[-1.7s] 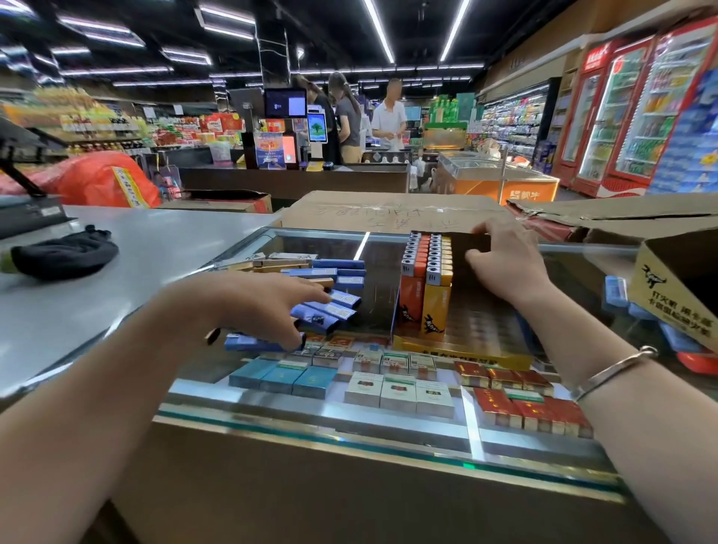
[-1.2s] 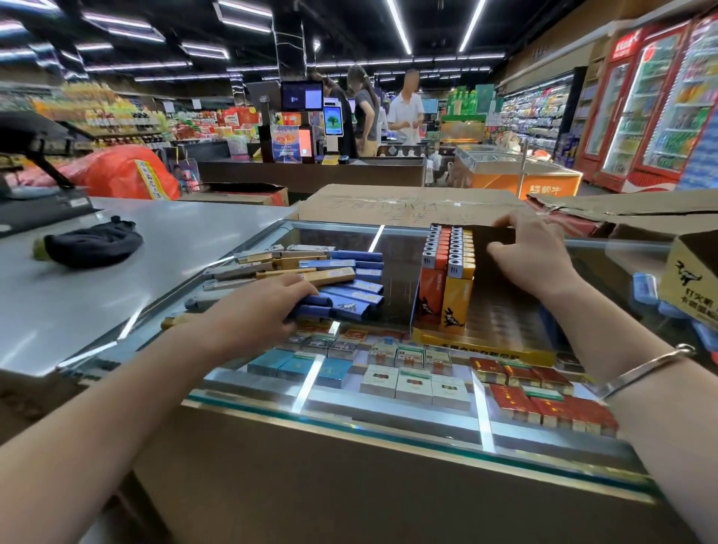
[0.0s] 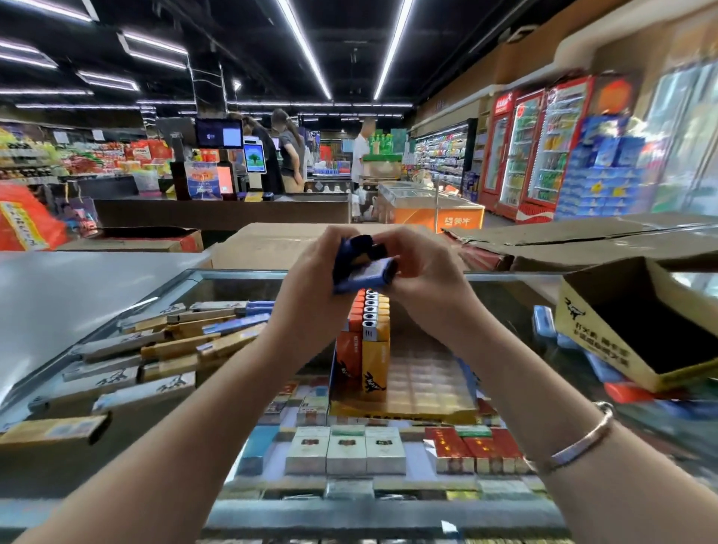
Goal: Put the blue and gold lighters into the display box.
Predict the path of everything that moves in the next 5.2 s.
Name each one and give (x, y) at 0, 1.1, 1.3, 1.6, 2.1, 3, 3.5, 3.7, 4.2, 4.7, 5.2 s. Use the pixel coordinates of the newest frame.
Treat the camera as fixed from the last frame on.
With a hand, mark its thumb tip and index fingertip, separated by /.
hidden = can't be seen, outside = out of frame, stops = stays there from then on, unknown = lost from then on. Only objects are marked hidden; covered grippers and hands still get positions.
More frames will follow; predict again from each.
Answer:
gold lighter: hidden (432, 255) (439, 285) (438, 306) (438, 309) (435, 315) stops
blue lighter: (368, 275) (341, 280) (337, 276) (336, 276) (332, 271) (363, 243) (401, 301) (398, 302) (397, 304) (400, 305) (403, 306)
blue lighter: (351, 250) (330, 273) (327, 271) (327, 271) (324, 268) (291, 254) (315, 270) (315, 270) (316, 265) (367, 267) (424, 270)
left hand: (364, 281)/(363, 244) (349, 282)/(347, 272) (349, 282)/(349, 271) (350, 280)/(348, 270) (348, 275)/(346, 269) (329, 243)/(345, 246) (348, 273)/(358, 278) (349, 273)/(357, 278) (339, 267)/(337, 278) (368, 299)/(357, 264) (383, 301)/(391, 298)
right hand: (361, 281)/(357, 249) (440, 234)/(433, 212) (431, 260)/(424, 241) (434, 278)/(424, 269) (450, 283)/(434, 283) (389, 253)/(395, 233) (404, 278)/(396, 260) (405, 279)/(390, 263) (403, 277)/(389, 252) (351, 282)/(344, 266) (415, 276)/(427, 258)

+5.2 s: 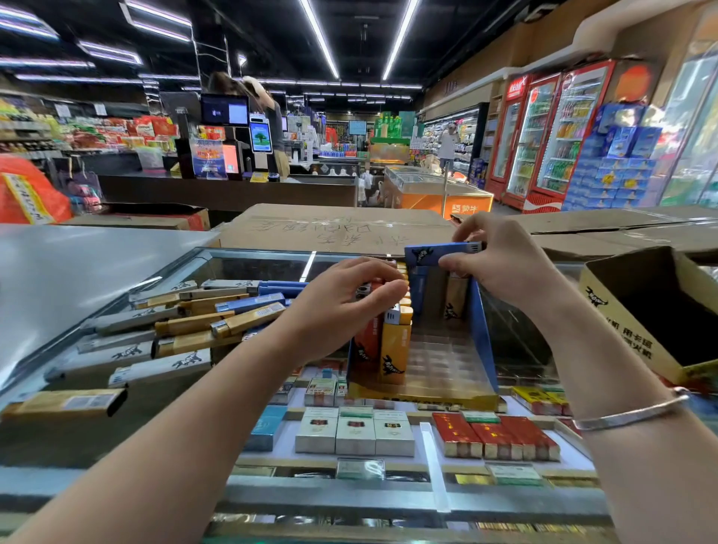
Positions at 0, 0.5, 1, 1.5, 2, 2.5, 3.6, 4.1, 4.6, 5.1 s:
blue lighter: (443, 254) (422, 284) (416, 292) (415, 292) (415, 292) (415, 292) (415, 292) (415, 292) hidden hidden
blue lighter: hidden hidden hidden hidden (297, 289) (308, 307) (395, 229) (451, 264) (430, 290) (418, 294)
blue lighter: hidden hidden hidden hidden hidden (309, 312) (328, 255) (336, 252) (341, 258) (330, 274)
gold lighter: hidden hidden hidden hidden hidden (299, 306) (317, 253) hidden hidden hidden
left hand: (406, 282)/(412, 280) (404, 275)/(414, 276) (368, 262)/(377, 256) (278, 323)/(285, 298) (277, 304)/(296, 289) (297, 326)/(311, 308) (362, 246)/(353, 227) (370, 256)/(362, 241) (370, 262)/(364, 247) (354, 243)/(350, 245)
right hand: (435, 259)/(448, 241) (420, 274)/(415, 256) (419, 269)/(411, 256) (451, 251)/(443, 254) (448, 250)/(440, 253) (446, 251)/(439, 252) (415, 238)/(416, 218) (458, 243)/(457, 231) (427, 280)/(426, 262) (424, 273)/(420, 263)

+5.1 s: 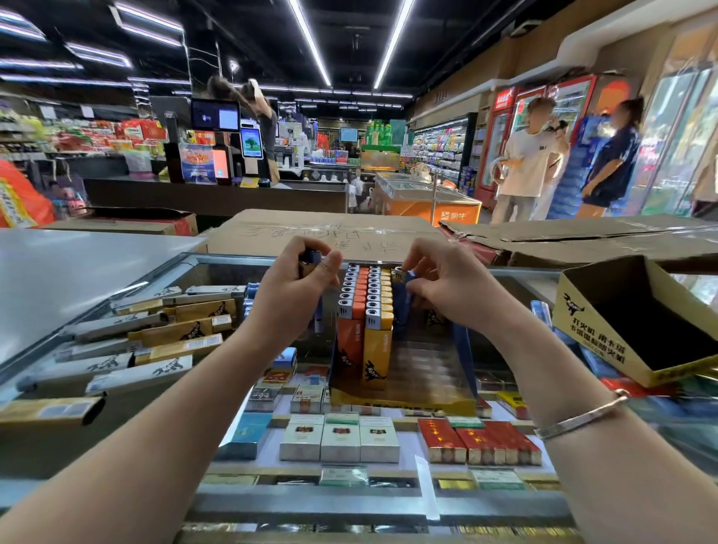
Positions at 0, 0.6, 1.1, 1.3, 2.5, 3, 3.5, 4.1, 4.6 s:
blue lighter: (314, 280) (318, 288) (332, 253) (343, 252) (406, 301) (406, 303) (401, 307) (386, 306) (386, 306)
gold lighter: hidden hidden (298, 283) (305, 290) (311, 279) (312, 278) (312, 274) (333, 263) (444, 258)
left hand: (337, 250)/(334, 252) (331, 239)/(322, 254) (319, 231)/(322, 240) (324, 229)/(328, 237) (291, 218)/(307, 248) (284, 215)/(303, 248) (289, 217)/(302, 245) (320, 235)/(315, 241) (400, 306)/(400, 262)
right hand: (408, 280)/(404, 270) (408, 287)/(398, 280) (354, 278)/(360, 255) (363, 268)/(363, 248) (403, 286)/(396, 273) (405, 285)/(396, 269) (399, 292)/(392, 284) (349, 289)/(351, 249) (452, 226)/(439, 207)

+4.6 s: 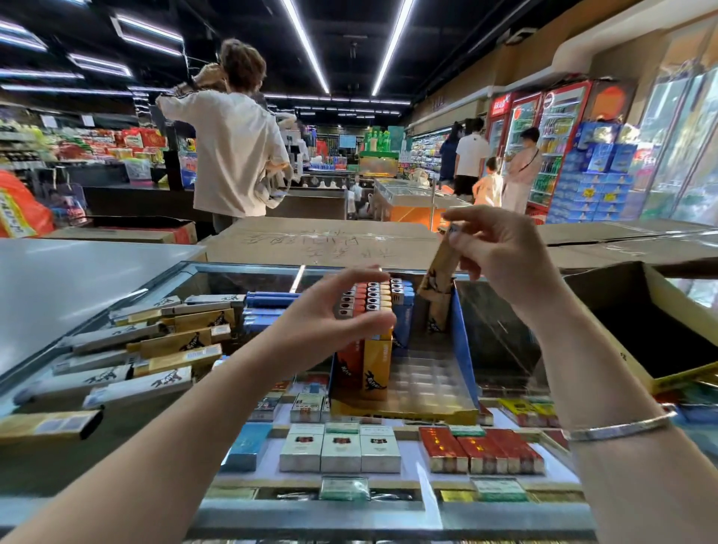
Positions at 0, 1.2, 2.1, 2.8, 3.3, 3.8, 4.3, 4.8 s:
gold lighter: (442, 266) (441, 310) (427, 313) stops
left hand: (398, 315)/(398, 271) (400, 340)/(407, 301) (308, 266)/(323, 243) (189, 368)/(148, 331) (157, 421)/(200, 368) (218, 385)/(218, 326) (221, 366)/(238, 341) (260, 292)/(251, 269)
right hand: (450, 235)/(436, 216) (437, 290)/(425, 285) (413, 282)/(414, 280) stops

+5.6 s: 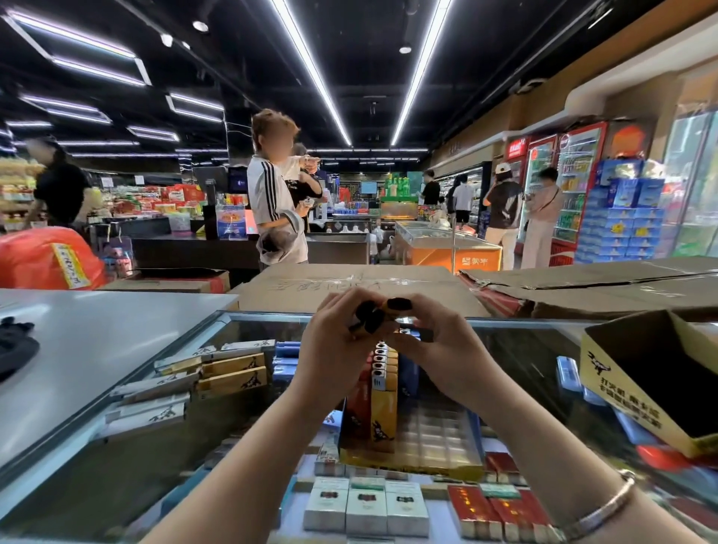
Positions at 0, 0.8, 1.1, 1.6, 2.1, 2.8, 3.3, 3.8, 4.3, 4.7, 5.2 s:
gold lighter: (397, 305) (431, 280) (428, 297) (451, 323) (449, 365) stops
gold lighter: (374, 321) (356, 321) (356, 324) (352, 321) (354, 322) (352, 320) (353, 319) (351, 318) (349, 313) (359, 311) (392, 301)
silver lighter: (365, 312) (347, 312) (348, 315) (344, 314) (345, 316) (343, 315) (343, 315) (341, 315) stops
left hand: (396, 323)/(389, 304) (383, 320)/(365, 301) (378, 320)/(367, 303) (377, 318)/(364, 302) (381, 320)/(365, 303) (380, 320)/(362, 308) (380, 318)/(362, 307) (381, 316)/(361, 306) (383, 315)/(358, 310) (404, 320)/(363, 305) (393, 316)/(364, 301)
right hand: (382, 337)/(375, 306) (435, 289)/(441, 274) (443, 287)/(446, 272) (453, 290)/(447, 278) (443, 333)/(432, 324) (443, 333)/(431, 327) (444, 340)/(431, 334) (435, 341)/(445, 344) (428, 335)/(435, 336) (358, 356)/(345, 339) (425, 306)/(417, 287)

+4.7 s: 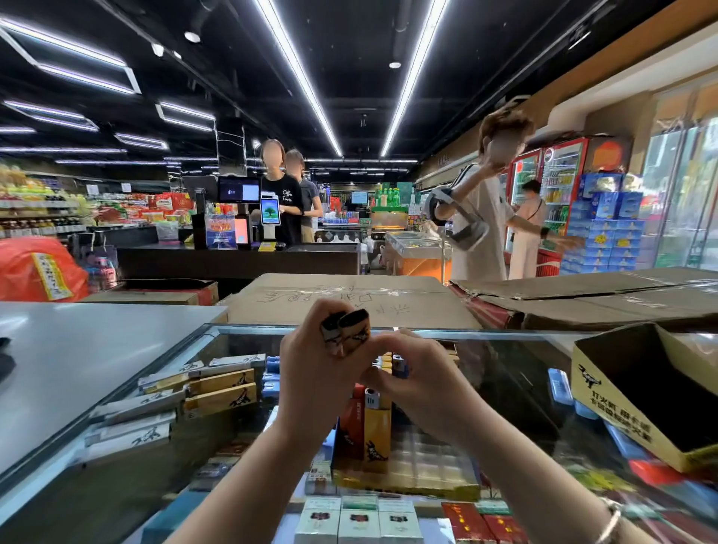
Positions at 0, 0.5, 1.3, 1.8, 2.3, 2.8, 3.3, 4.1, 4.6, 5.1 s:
gold lighter: (355, 330) (388, 320) (448, 392) (448, 394) (449, 406) stops
silver lighter: (332, 329) (334, 326) (332, 318) (345, 335) (377, 336) (435, 325) (422, 368) stops
left hand: (398, 337)/(357, 322) (387, 333)/(358, 317) (344, 322)/(350, 312) (342, 316)/(339, 305) (380, 337)/(354, 324) (409, 364)/(418, 359) (406, 363)/(410, 362) stops
right hand: (352, 373)/(339, 356) (420, 322)/(411, 302) (442, 366)/(433, 360) (435, 371)/(442, 364) (397, 344)/(401, 318) (443, 307)/(428, 289) (425, 337)/(415, 326) (431, 338)/(417, 333) (433, 340)/(419, 335) (430, 342)/(421, 340)

